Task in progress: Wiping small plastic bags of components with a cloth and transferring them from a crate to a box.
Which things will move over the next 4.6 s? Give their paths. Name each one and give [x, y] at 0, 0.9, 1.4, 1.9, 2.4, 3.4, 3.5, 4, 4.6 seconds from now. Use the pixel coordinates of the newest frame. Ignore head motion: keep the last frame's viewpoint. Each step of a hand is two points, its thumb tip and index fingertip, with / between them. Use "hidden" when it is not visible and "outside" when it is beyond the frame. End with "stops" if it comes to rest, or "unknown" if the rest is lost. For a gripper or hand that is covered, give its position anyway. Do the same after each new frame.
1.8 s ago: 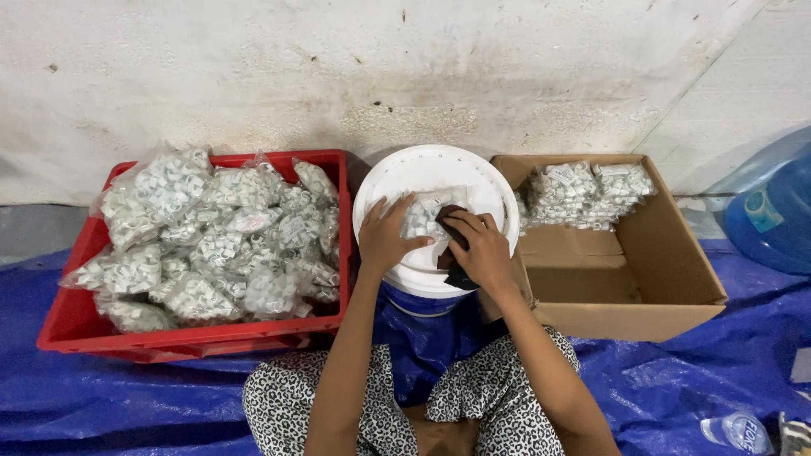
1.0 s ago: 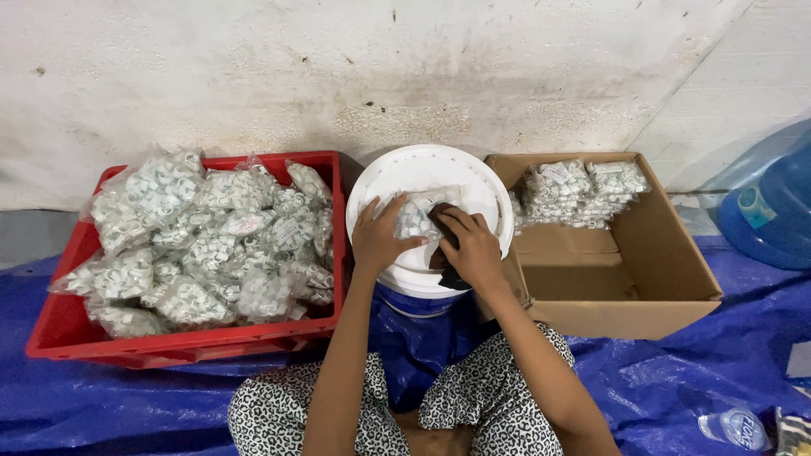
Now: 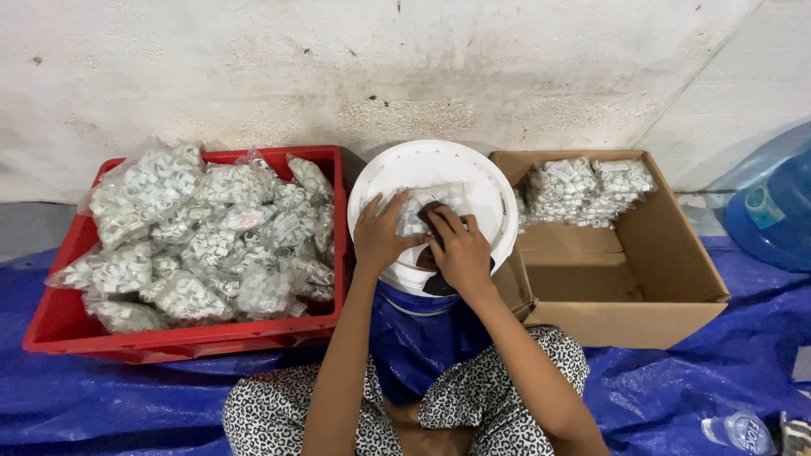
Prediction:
dark brown cloth: [436, 242] [437, 230] [447, 228] [449, 228] [445, 230] [435, 226] [437, 222] [432, 229] [435, 223]
right hand: [432, 239]/[430, 215] [432, 227]/[430, 205] [448, 219]/[449, 198] [455, 214]/[458, 194] [444, 217]/[444, 198] [434, 228]/[423, 206] [437, 222]/[424, 202] [432, 234]/[421, 216] [432, 218]/[424, 199]

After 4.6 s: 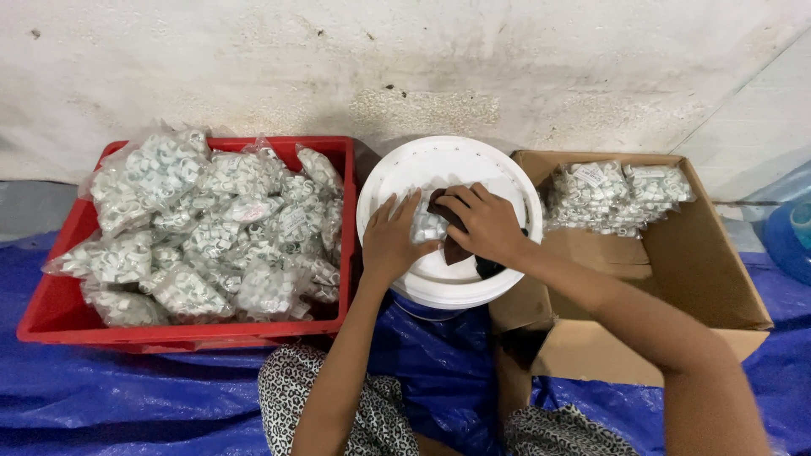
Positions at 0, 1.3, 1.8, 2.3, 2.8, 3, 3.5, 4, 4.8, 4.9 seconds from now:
dark brown cloth: [452, 225] [465, 226] [469, 224] [470, 224] [468, 226] [457, 242] [473, 240] [488, 240] [485, 224] [486, 221]
right hand: [449, 221]/[441, 199] [464, 227]/[455, 208] [471, 222]/[465, 200] [471, 225]/[465, 202] [468, 230]/[459, 205] [450, 250]/[440, 224] [473, 245]/[469, 226] [483, 235]/[485, 221] [483, 210]/[476, 189] [484, 206]/[476, 185]

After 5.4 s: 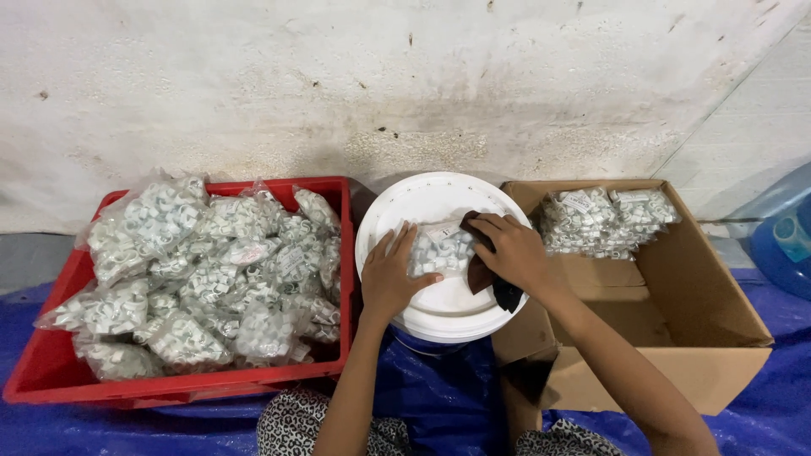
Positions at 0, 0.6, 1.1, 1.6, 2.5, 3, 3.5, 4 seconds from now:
dark brown cloth: [484, 256] [486, 260] [486, 257] [483, 256] [472, 255] [467, 255] stops
right hand: [480, 243]/[473, 222] [481, 252]/[472, 229] [484, 248]/[477, 223] [482, 245]/[476, 220] [469, 243]/[460, 224] [460, 243]/[452, 225] [465, 254]/[455, 235] [467, 260]/[454, 241]

